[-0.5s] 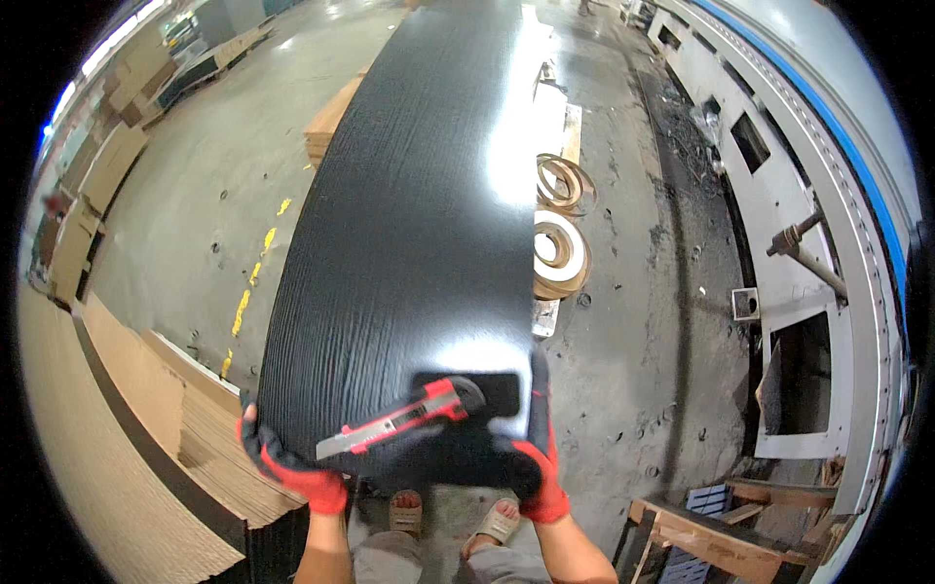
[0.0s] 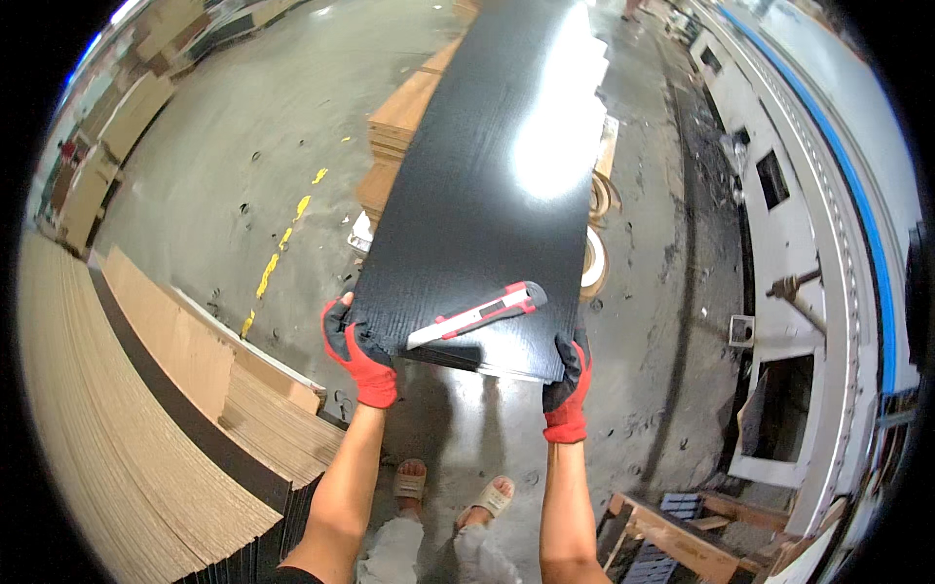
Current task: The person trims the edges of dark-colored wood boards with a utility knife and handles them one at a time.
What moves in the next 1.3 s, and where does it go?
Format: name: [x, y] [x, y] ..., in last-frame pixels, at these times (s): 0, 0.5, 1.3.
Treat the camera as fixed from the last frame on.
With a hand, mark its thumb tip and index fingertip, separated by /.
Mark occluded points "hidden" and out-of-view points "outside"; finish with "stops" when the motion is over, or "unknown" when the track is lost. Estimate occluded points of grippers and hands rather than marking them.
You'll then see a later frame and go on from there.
long black wood board: [497, 161] [429, 197] [513, 76]
red and silver utility knife: [481, 314] [390, 382] [430, 295]
left hand: [360, 322]/[350, 302] [280, 353]/[278, 332] [406, 303]/[377, 251]
right hand: [561, 347]/[568, 319] [489, 421]/[506, 400] [500, 365]/[523, 340]

